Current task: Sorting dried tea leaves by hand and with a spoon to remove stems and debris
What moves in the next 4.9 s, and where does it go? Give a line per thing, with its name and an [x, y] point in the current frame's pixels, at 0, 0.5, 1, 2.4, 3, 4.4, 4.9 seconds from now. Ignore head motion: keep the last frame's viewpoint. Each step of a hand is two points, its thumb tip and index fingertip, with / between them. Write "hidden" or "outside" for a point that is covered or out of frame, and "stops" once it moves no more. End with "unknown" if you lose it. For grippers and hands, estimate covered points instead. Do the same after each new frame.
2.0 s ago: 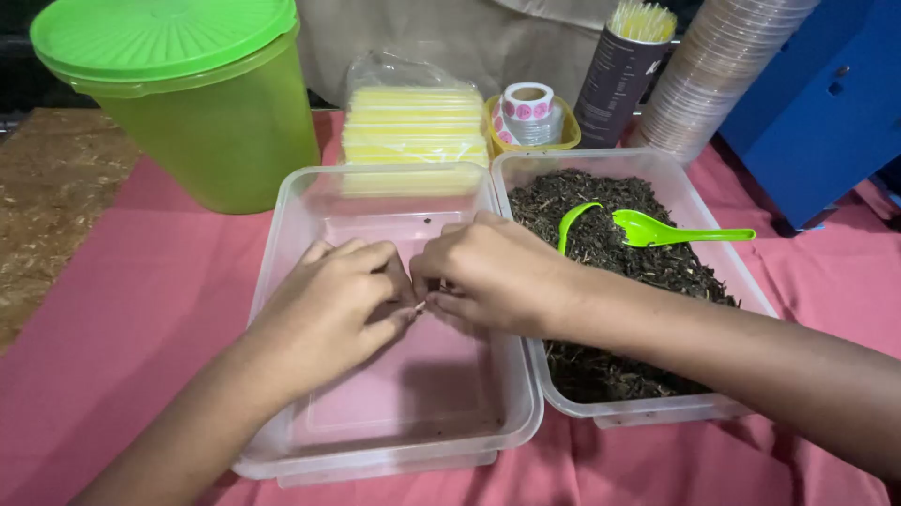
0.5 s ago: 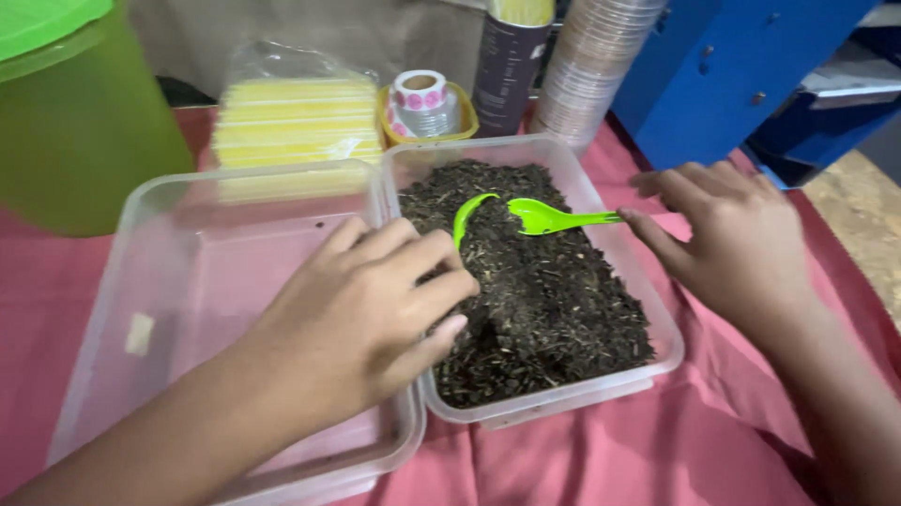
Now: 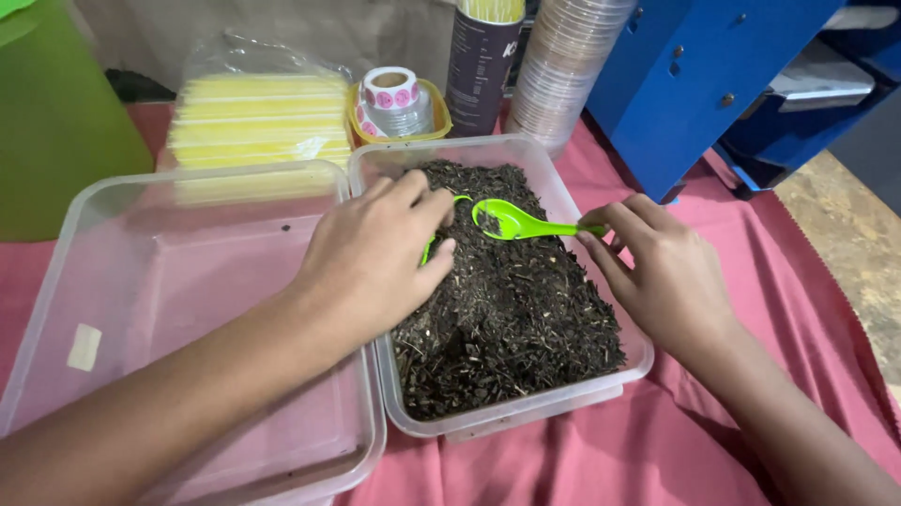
left hand: [449, 245]/[437, 220] [450, 269]/[439, 265] [408, 321]/[409, 319] [400, 344]/[404, 357] [413, 330]/[409, 349] [413, 348]/[399, 339] [438, 341]/[409, 344]
right hand: [584, 238]/[584, 237] [586, 237]/[597, 241] [576, 233]/[592, 227] [579, 239]/[580, 224] [583, 239]/[580, 225] [562, 459]/[519, 451] [569, 505]/outside

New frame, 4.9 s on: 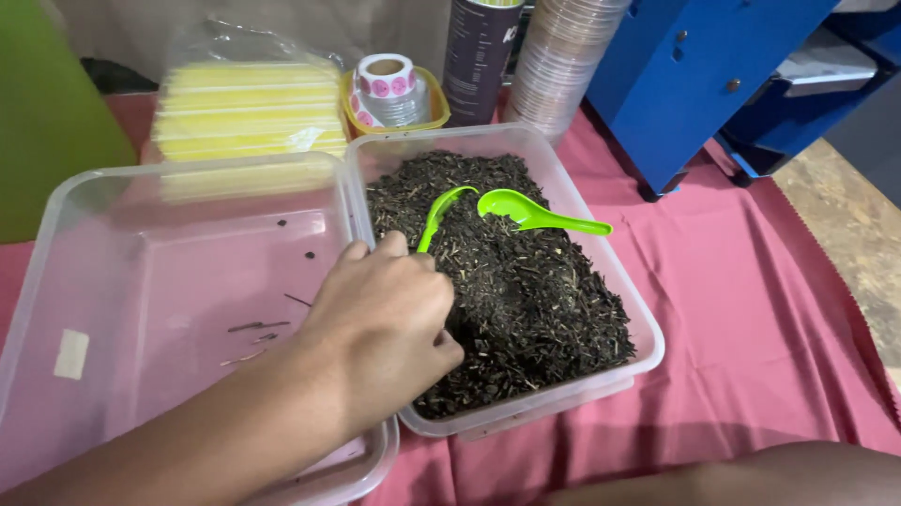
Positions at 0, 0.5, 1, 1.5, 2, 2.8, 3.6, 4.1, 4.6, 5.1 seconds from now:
left hand: [444, 339]/[414, 343] [482, 322]/[454, 322] [536, 288]/[531, 290] [518, 276]/[517, 275] [515, 306]/[509, 289] [509, 282]/[509, 281] [512, 301]/[511, 297] [519, 301]/[518, 298] [512, 293]/[508, 281] [523, 293]/[520, 288]
right hand: outside [584, 478]/[596, 502] [520, 327]/[534, 288] [532, 299]/[539, 275] [550, 308]/[550, 298] [554, 297]/[548, 283] [553, 298]/[553, 281] [553, 298]/[559, 281] [552, 306]/[554, 287] [558, 298]/[560, 285]

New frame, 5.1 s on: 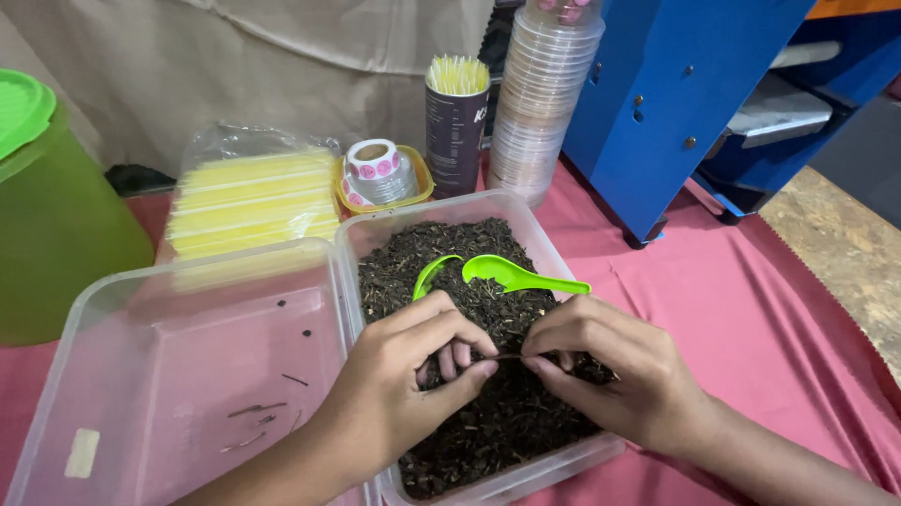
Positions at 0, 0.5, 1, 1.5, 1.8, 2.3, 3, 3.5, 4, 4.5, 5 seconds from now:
green plastic soup spoon: [518, 278] [518, 278] [518, 278] [518, 278] [518, 278] [518, 278] [518, 278] [517, 275] [498, 258] [497, 222] [534, 272]
thin dark tea stem: [507, 357] [508, 356] [509, 359] [510, 366] [508, 363] [506, 358] [505, 352] [486, 329] [481, 324] stops
left hand: [496, 362]/[493, 358] [494, 361]/[491, 357] [501, 372]/[491, 365] [495, 373]/[490, 370] [494, 370]/[488, 365] [493, 364]/[492, 360] [492, 360]/[492, 357] [473, 338]/[469, 345] [469, 329]/[462, 354] stops
right hand: [528, 367]/[529, 354] [530, 365]/[527, 350] [531, 366]/[530, 354] [528, 373]/[515, 352] [525, 370]/[517, 362] [524, 364]/[517, 355] [524, 361]/[516, 349] [561, 297]/[567, 288] [512, 248]/[522, 229] [527, 214]/[532, 219] [555, 273]/[579, 276]

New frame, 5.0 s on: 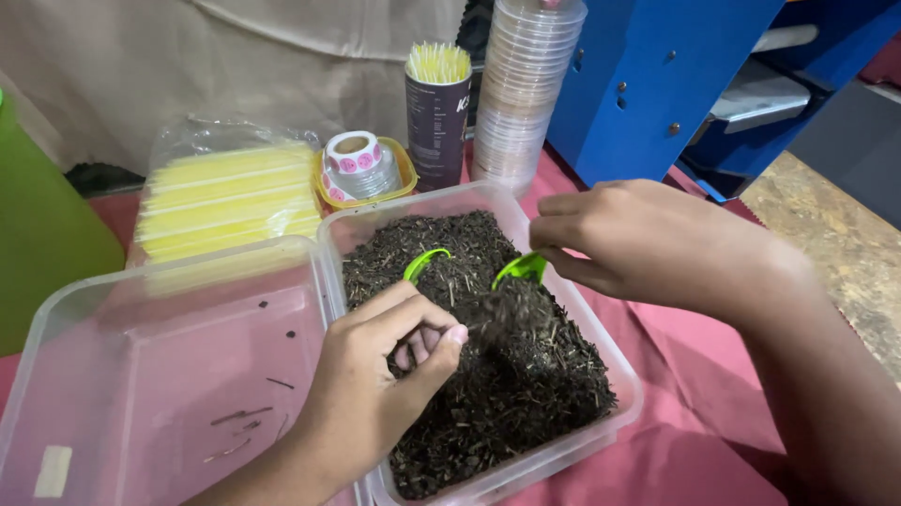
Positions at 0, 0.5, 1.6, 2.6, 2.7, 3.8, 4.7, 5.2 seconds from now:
green plastic soup spoon: [524, 267] hidden [532, 274] [487, 282] [494, 284] [509, 250] [490, 262] [543, 274]
left hand: [460, 333]/[455, 359] [464, 329]/[451, 360] [449, 321]/[444, 346] [446, 323]/[447, 345] [448, 322]/[443, 348] [445, 323]/[437, 352] [448, 326]/[440, 355] [451, 325]/[443, 356]
right hand: [545, 268]/[568, 270] [524, 316]/[546, 309] [567, 253]/[609, 283] [525, 276]/[517, 273] [529, 279]/[534, 288] [552, 248]/[552, 255] [522, 261]/[495, 251] [556, 281]/[546, 281]

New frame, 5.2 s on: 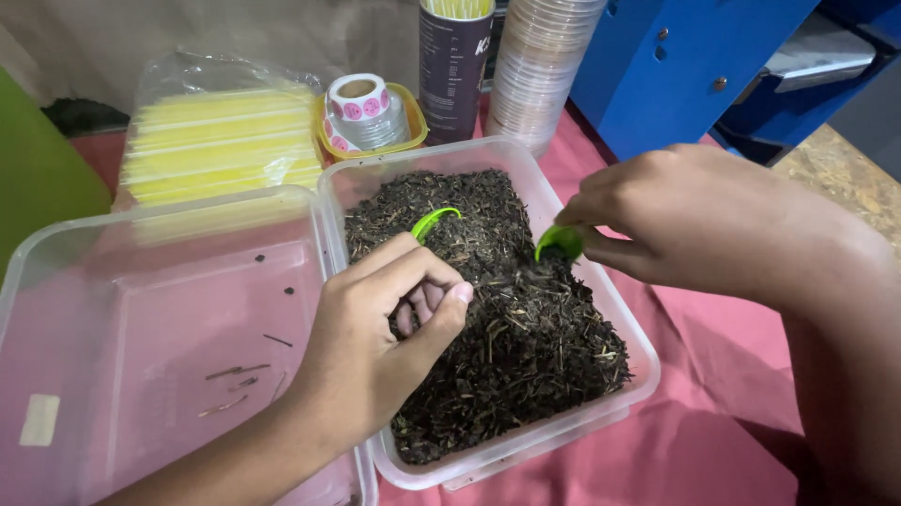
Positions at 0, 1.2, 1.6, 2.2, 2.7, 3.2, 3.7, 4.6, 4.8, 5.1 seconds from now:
green plastic soup spoon: [562, 240] [573, 338] [535, 248] [576, 289] [537, 382] [538, 256] [514, 238] [491, 222] stops
thin dark tea stem: [476, 285] [487, 290] [481, 291] [477, 284] [432, 250] [438, 247] [455, 256] [450, 264] [452, 259] [458, 267]
long light-brown tea stem: hidden hidden hidden hidden hidden [495, 276] [495, 276] [495, 281] [500, 307] [515, 310]
left hand: [462, 290]/[452, 323] [465, 305]/[468, 304] [465, 306]/[464, 308] [460, 295]/[461, 305] [421, 254]/[433, 284] [424, 255]/[433, 284] [443, 274]/[435, 280] [441, 271]/[441, 289] [436, 269]/[445, 299] [442, 279]/[440, 297]
right hand: [575, 249]/[563, 249] [541, 296]/[607, 315] [541, 226]/[559, 242] [600, 298]/[548, 281] [585, 353]/[507, 369] [578, 238]/[529, 245] [536, 222]/[557, 247] [514, 262]/[532, 256] [531, 285]/[526, 294] [533, 280]/[525, 298]

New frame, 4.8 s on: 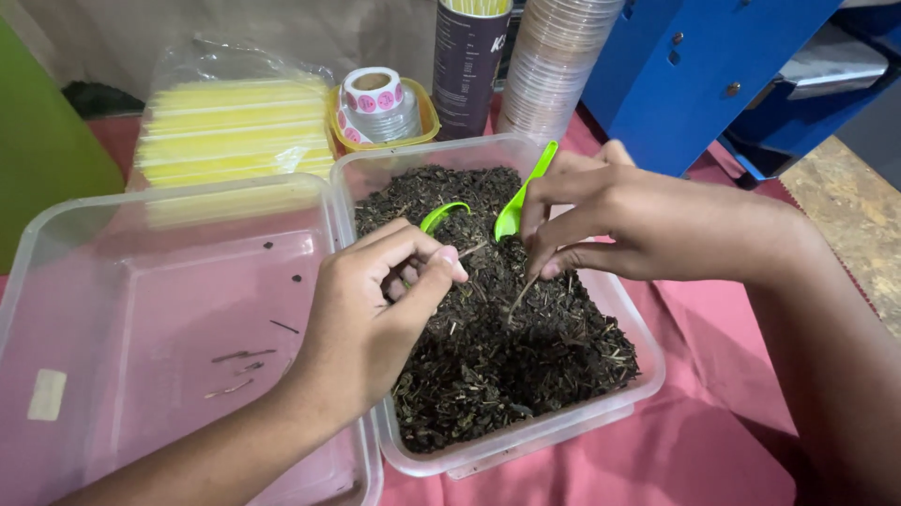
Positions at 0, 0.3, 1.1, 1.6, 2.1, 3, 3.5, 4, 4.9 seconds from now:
thin dark tea stem: [470, 250] [476, 257] [473, 257] [482, 268] [494, 282] [517, 310] stops
long light-brown tea stem: [522, 295] [539, 298] [554, 301] [555, 307] hidden hidden hidden hidden hidden
left hand: [454, 259]/[462, 289] [459, 269]/[457, 287] [460, 267]/[457, 286] [463, 276]/[467, 287] [506, 321]/[500, 312] [505, 316]/[507, 309] [501, 312]/[498, 308] [506, 317]/[499, 313] [509, 321]/[510, 313]
right hand: [548, 278]/[542, 288] [552, 272]/[541, 291] [549, 282]/[554, 284] [520, 258]/[496, 222] [532, 314]/[524, 287] [540, 320]/[541, 317] [545, 309]/[543, 298] [535, 308]/[536, 306] [540, 314]/[544, 307]

